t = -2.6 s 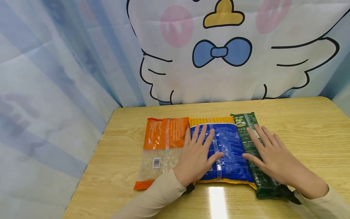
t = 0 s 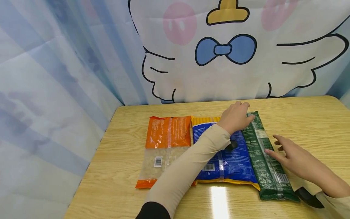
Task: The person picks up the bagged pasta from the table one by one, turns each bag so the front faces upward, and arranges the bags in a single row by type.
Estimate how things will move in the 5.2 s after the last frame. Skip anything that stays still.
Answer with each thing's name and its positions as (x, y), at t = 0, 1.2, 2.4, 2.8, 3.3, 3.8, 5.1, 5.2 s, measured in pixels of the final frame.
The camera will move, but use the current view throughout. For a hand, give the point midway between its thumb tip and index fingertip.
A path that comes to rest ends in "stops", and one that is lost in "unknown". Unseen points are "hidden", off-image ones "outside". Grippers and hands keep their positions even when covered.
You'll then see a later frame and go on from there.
green spaghetti packet: (262, 152) (262, 152) (261, 151) (261, 151) (262, 148) (263, 145) (272, 140) (272, 140)
left hand: (252, 111) (243, 110) (242, 114) (242, 114) (243, 110) (244, 106) (249, 100) (250, 100)
right hand: (267, 140) (270, 150) (269, 154) (270, 155) (271, 152) (273, 147) (276, 138) (275, 137)

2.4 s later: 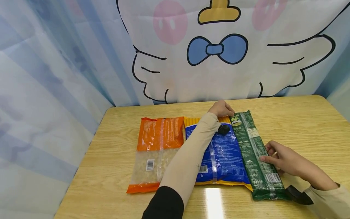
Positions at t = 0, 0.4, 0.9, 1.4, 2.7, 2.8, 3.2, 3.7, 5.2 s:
green spaghetti packet: (254, 151) (254, 151) (255, 148) (256, 145) (264, 141) (264, 140) (264, 140) (263, 140) (263, 136)
left hand: (234, 114) (235, 114) (236, 110) (237, 106) (241, 100) (242, 100) (245, 105) (246, 107) (247, 99)
right hand: (261, 154) (262, 155) (263, 152) (265, 147) (267, 137) (267, 137) (265, 136) (263, 139) unknown

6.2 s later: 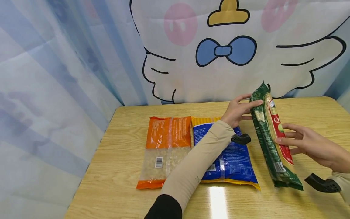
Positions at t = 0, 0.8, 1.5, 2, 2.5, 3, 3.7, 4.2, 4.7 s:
green spaghetti packet: (272, 134) (276, 130) (271, 127) (269, 129) (268, 129) (272, 131) (277, 129) (274, 132) (275, 134)
left hand: (256, 97) (262, 104) (263, 106) (261, 110) (260, 108) (262, 109) (262, 113) (259, 115) (257, 116)
right hand: (276, 130) (280, 127) (274, 126) (270, 128) (274, 124) (279, 122) (280, 119) (280, 122) (279, 124)

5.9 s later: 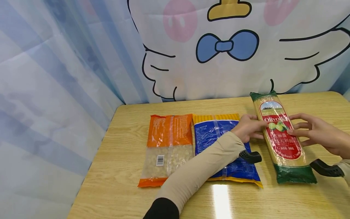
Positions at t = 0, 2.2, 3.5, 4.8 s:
left hand: (267, 121) (267, 116) (230, 110) (199, 120)
right hand: (287, 124) (287, 126) (264, 123) (242, 135)

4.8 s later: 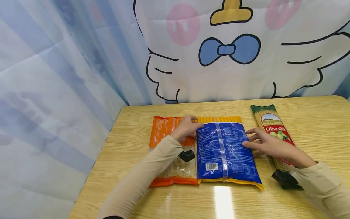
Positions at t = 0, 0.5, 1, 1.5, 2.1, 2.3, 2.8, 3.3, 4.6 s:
blue and yellow orecchiette bag: (225, 150) (227, 150) (233, 149) (236, 150) (237, 144) (237, 141) (238, 136) (246, 135) (246, 136)
left hand: (201, 121) (203, 122) (207, 124) (209, 125) (208, 121) (208, 119) (209, 115) (223, 109) (235, 101)
right hand: (243, 137) (244, 139) (250, 138) (253, 136) (253, 125) (252, 122) (249, 116) (248, 112) (239, 113)

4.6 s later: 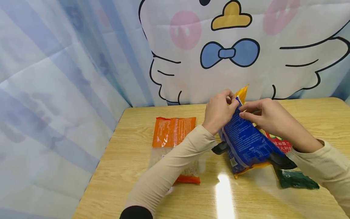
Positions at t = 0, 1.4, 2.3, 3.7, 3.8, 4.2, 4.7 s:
blue and yellow orecchiette bag: (246, 135) (229, 120) (224, 121) (232, 135) (234, 136) (236, 138) (238, 140)
left hand: (235, 102) (222, 89) (205, 94) (207, 112) (208, 113) (211, 115) (211, 118)
right hand: (239, 113) (236, 115) (247, 118) (250, 120) (251, 121) (253, 123) (252, 126)

